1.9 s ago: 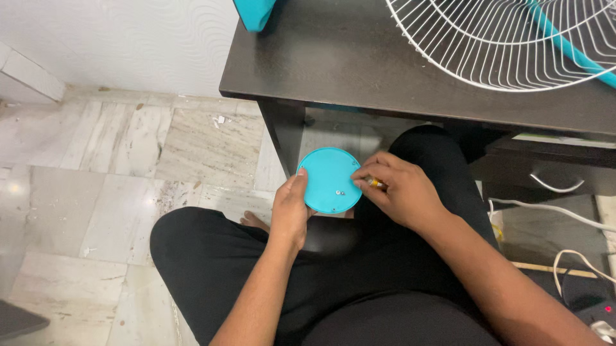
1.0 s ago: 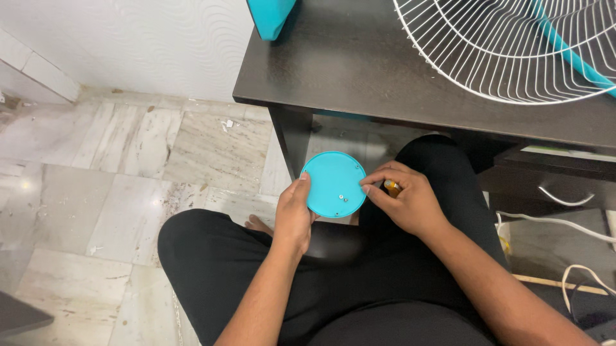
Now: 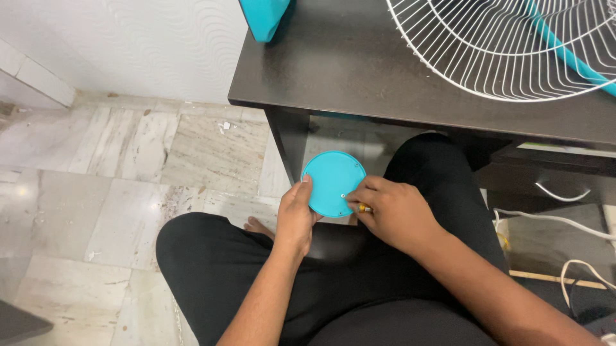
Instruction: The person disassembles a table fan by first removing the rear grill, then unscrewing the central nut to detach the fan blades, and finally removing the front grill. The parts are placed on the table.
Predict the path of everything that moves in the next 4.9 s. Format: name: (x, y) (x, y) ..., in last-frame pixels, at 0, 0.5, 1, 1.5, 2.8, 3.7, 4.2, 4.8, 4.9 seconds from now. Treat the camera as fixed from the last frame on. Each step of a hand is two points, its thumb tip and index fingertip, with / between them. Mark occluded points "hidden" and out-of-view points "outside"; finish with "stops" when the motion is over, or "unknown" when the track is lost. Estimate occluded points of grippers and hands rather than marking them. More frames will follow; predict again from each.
yellow-handled screwdriver: (363, 208) (398, 182) (399, 177) (398, 174) (396, 178) (396, 183) (401, 186) (366, 205) (377, 199)
small metal screw: (347, 199) (362, 184) (365, 187) (368, 185) (369, 188) (371, 191) (373, 190) hidden hidden
right hand: (353, 211)/(351, 201) (376, 183)/(371, 179) (374, 184)/(372, 176) (376, 179)/(372, 170) (377, 179)/(371, 173) (377, 192)/(372, 183) (376, 189)/(371, 179) (357, 210)/(357, 201) (363, 204)/(362, 196)

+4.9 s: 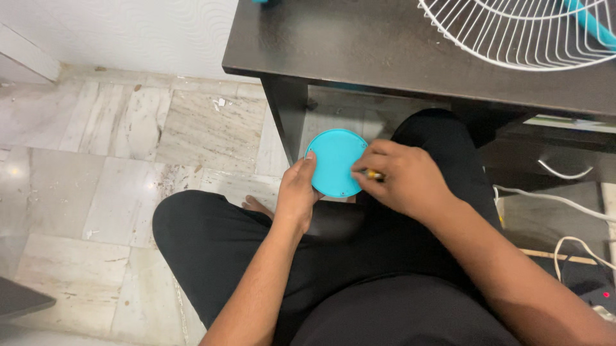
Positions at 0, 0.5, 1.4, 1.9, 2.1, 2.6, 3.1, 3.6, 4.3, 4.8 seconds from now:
round teal grill cap: (338, 163) (339, 163) (351, 166) (462, 156) (573, 156) outside outside outside outside outside
yellow-handled screwdriver: (373, 175) (385, 174) (411, 165) (526, 174) outside outside outside outside outside outside
left hand: (309, 154)/(328, 164) (308, 156)/(327, 161) (321, 156)/(338, 158) (427, 133)/(441, 147) (512, 122)/(513, 158) (427, 44)/(424, 55) outside outside outside outside
right hand: (359, 179)/(358, 172) (371, 178)/(371, 170) (399, 160)/(388, 157) (520, 164)/(505, 157) outside/(607, 165) outside outside outside outside outside

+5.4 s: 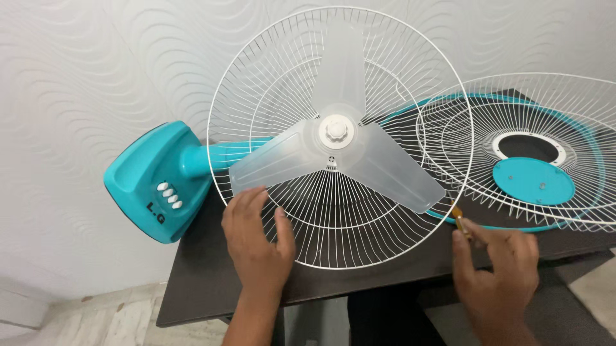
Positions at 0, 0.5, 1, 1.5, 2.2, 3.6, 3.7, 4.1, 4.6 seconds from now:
yellow-handled screwdriver: (458, 217) (446, 221) stops
left hand: (279, 209)/(264, 190) (340, 152)/(342, 117) (336, 153)/(343, 129) (344, 150)/(344, 126) (336, 144)/(325, 111) (314, 154)/(314, 109) (314, 155)/(314, 108) (316, 153)/(314, 108) (327, 143)/(323, 110)
right hand: (450, 235)/(463, 220) (317, 265)/(317, 258) (265, 256)/(268, 244) (265, 251)/(272, 240) (335, 144)/(324, 119) (335, 154)/(331, 126) (335, 150)/(332, 123) (324, 149)/(334, 115) (338, 143)/(336, 114)

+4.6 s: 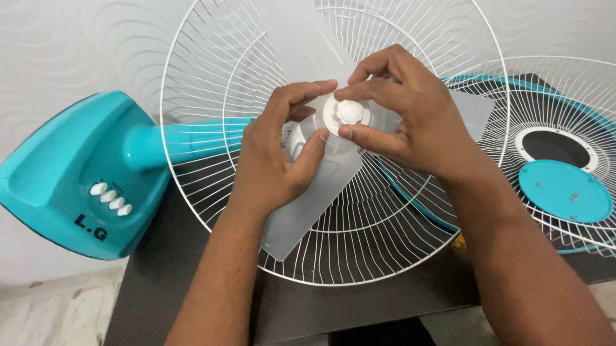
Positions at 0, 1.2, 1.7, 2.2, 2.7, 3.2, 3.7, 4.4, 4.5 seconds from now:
left hand: (323, 136)/(323, 91) (348, 170)/(328, 102) (345, 170)/(329, 106) (349, 172)/(329, 107) (348, 174)/(330, 107) (348, 172)/(324, 103) (350, 173)/(322, 95) (351, 175)/(324, 101) (351, 174)/(324, 104)
right hand: (339, 138)/(339, 97) (338, 140)/(342, 96) (333, 136)/(351, 104) (337, 147)/(341, 95) (328, 138)/(352, 97) (338, 141)/(360, 105) (336, 147)/(343, 98) (332, 151)/(370, 120) (334, 152)/(366, 99)

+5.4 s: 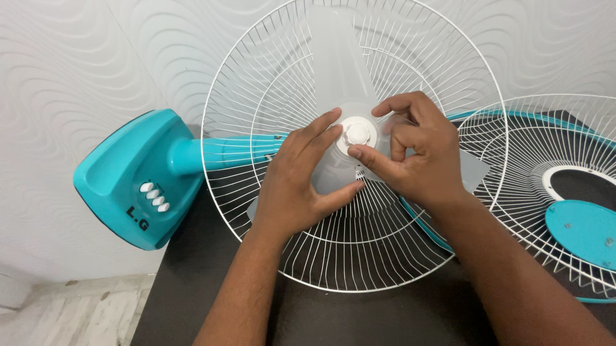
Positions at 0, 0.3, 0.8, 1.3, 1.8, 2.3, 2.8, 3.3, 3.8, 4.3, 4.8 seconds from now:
right hand: (349, 156)/(399, 164) (354, 149)/(397, 158) (355, 154)/(380, 123) (354, 149)/(399, 158) (361, 141)/(406, 158) (358, 146)/(392, 150) (351, 154)/(379, 124) (351, 159)/(377, 132) (349, 172)/(370, 115) (351, 164)/(375, 127) (355, 160)/(373, 128)

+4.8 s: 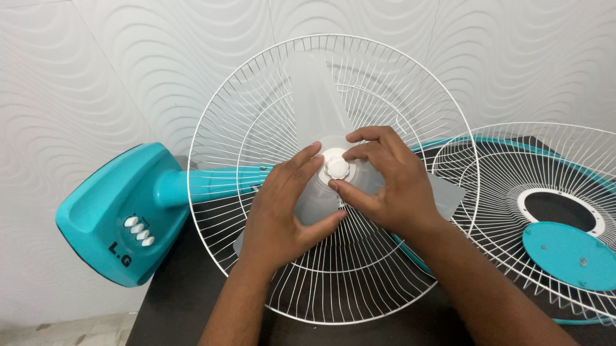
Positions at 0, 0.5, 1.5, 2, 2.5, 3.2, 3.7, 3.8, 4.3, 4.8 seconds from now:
white plastic blade nut: (337, 167) (362, 152) (545, 308) (564, 250) (489, 228) stops
translucent three-blade fan propeller: (333, 171) (334, 169) (343, 159) (343, 159) (343, 159) (343, 159) (343, 159) (342, 160) (336, 157) (338, 152)
left hand: (343, 219)/(322, 160) (345, 220)/(320, 160) (266, 190)/(258, 183) (248, 210)/(246, 202) (247, 212)/(246, 203) (248, 207)/(249, 205) (229, 216)/(219, 212) (221, 210)/(200, 201) (209, 197)/(238, 187) (205, 196)/(245, 189)
right hand: (333, 189)/(349, 159) (360, 166)/(384, 125) (525, 311)/(564, 291) (548, 256)/(572, 238) (485, 232)/(500, 223) (572, 213)/(592, 215) (336, 190)/(369, 135) (335, 175)/(364, 134) (331, 217)/(357, 147) (358, 179)/(369, 171)

